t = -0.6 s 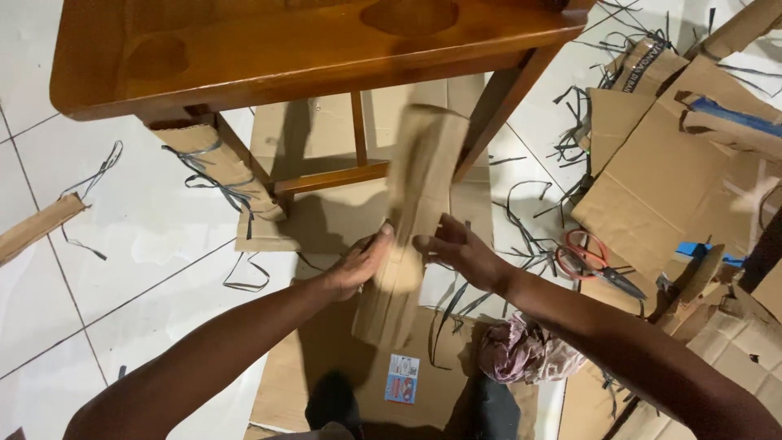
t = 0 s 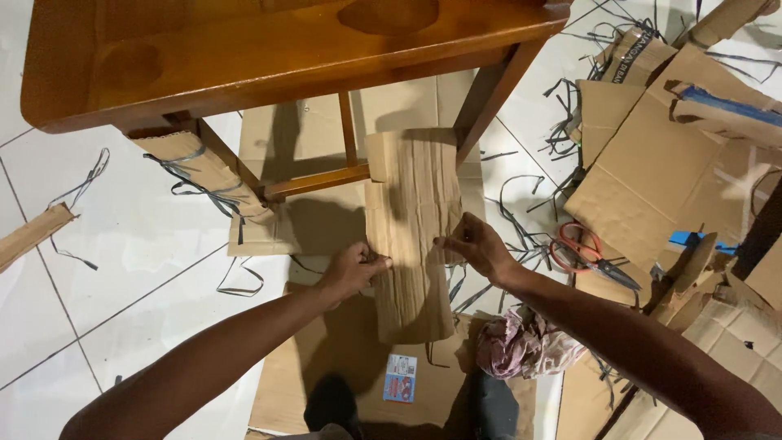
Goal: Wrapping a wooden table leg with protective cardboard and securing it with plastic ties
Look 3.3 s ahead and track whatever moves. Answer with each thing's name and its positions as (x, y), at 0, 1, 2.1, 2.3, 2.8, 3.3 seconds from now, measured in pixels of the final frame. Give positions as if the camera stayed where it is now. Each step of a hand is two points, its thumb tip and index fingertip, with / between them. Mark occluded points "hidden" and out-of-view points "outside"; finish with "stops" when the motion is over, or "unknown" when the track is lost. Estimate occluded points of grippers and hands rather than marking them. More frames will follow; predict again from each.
wide creased cardboard sheet: (413, 235) (518, 251) (603, 281) stops
narrow folded cardboard strip: (683, 277) (683, 277) (614, 209) (496, 222) (402, 277) (369, 187)
left hand: (391, 258)/(373, 256) (517, 287)/(508, 266) (504, 237)/(489, 228) (481, 209)/(464, 202) (399, 240)/(404, 240) (340, 195)/(355, 211)
right hand: (436, 243)/(456, 244) (529, 256)/(537, 246) (606, 271)/(604, 246) (496, 278)/(490, 251) (433, 323)/(426, 323) (411, 193)/(421, 189)

